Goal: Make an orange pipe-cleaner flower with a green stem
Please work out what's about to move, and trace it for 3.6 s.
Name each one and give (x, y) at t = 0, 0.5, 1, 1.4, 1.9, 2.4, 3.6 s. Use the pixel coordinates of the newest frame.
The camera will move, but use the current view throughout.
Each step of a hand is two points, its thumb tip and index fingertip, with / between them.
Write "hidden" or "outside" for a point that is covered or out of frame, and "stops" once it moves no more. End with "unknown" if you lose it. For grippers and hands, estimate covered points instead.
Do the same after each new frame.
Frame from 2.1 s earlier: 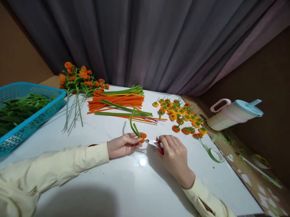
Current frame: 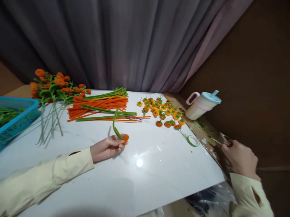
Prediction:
orange pipe-cleaner flower with green stem: (123, 138) (127, 138) (129, 142) (131, 138) stops
red-handled pliers: (227, 142) (219, 140) (218, 146) stops
left hand: (124, 143)/(127, 137) (127, 141)/(132, 140) (128, 140)/(130, 143) (129, 138)/(130, 139) (129, 142)/(128, 140) (128, 142)/(128, 141) (130, 139)/(128, 139)
right hand: (222, 142)/(230, 149) (213, 139)/(220, 140) (132, 148)/(126, 145) (132, 140)/(130, 139) (132, 141)/(130, 141) stops

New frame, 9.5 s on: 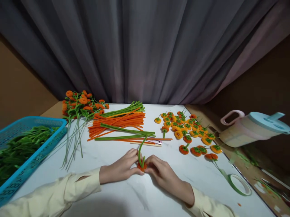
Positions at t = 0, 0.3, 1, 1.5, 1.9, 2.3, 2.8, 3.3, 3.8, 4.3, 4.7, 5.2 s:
left hand: (145, 173)/(142, 168) (145, 169)/(144, 163) (144, 162)/(147, 163) (143, 164)/(146, 164) (143, 164)/(145, 164) (143, 164)/(143, 166) (143, 163)/(143, 165) (144, 164)/(143, 166) (144, 165)/(143, 166) (144, 164)/(143, 164) (145, 165)/(143, 164) (146, 168)/(142, 165)
right hand: (147, 168)/(146, 168) (148, 167)/(146, 164) (147, 166)/(144, 165) (147, 169)/(144, 165) (146, 169)/(144, 165) (147, 171)/(144, 166) (147, 170)/(143, 166) (147, 172)/(143, 166) (147, 174)/(143, 166) (148, 171)/(143, 167) stops

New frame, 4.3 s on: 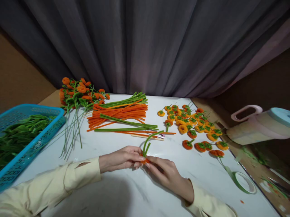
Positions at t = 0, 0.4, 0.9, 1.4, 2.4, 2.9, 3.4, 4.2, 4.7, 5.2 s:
orange pipe-cleaner flower with green stem: (145, 158) (144, 157) (144, 157) (144, 156) (146, 156) (146, 155) (146, 156) (148, 153) (150, 167) (150, 172)
left hand: (145, 158)/(145, 158) (146, 160)/(144, 158) (148, 163)/(143, 158) (147, 160)/(142, 157) (147, 158)/(144, 160) (147, 161)/(149, 158) (147, 159)/(149, 165) (146, 155)/(146, 156) (149, 172)/(151, 159) (149, 172)/(150, 166)
right hand: (149, 166)/(144, 161) (148, 164)/(144, 161) (148, 164)/(145, 162) (148, 163)/(145, 159) (148, 164)/(146, 161) (149, 162)/(147, 160) (149, 163)/(146, 163) (150, 157)/(149, 157) (152, 172)/(150, 170) (153, 175)/(150, 173)

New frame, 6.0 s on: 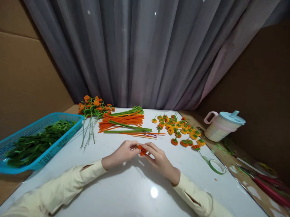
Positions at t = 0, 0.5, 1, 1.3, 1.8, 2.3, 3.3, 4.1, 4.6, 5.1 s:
orange pipe-cleaner flower with green stem: (142, 150) (137, 123) (134, 134) (137, 145) (138, 150) (139, 156) (139, 156) (141, 159) stops
left hand: (139, 150)/(141, 153) (138, 122)/(136, 127) (136, 131)/(130, 140) (138, 145)/(134, 151) (139, 162)/(144, 147) (139, 160)/(143, 155) (141, 162)/(145, 155) (144, 168)/(145, 159) (145, 168)/(144, 163) (142, 167)/(146, 156)
right hand: (144, 154)/(139, 145) (135, 124)/(136, 121) (138, 139)/(133, 135) (141, 151)/(136, 150) (144, 155)/(141, 155) (145, 161)/(142, 160) (147, 161)/(140, 157) (144, 162)/(144, 161) stops

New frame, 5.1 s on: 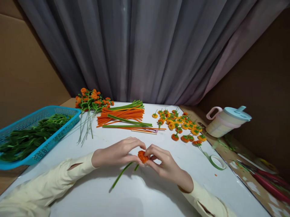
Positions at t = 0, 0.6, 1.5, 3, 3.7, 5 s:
orange pipe-cleaner flower with green stem: (142, 157) (143, 162) (140, 149) (141, 152) stops
left hand: (143, 165)/(147, 153) (143, 162)/(143, 162) (138, 144)/(142, 149) (142, 147)/(139, 153) (140, 146)/(139, 153) (139, 149)/(140, 152)
right hand: (145, 161)/(144, 160) (144, 165)/(145, 159) (141, 153)/(138, 146) (138, 155)/(139, 152) (139, 157)/(137, 152) (144, 151)/(138, 147)

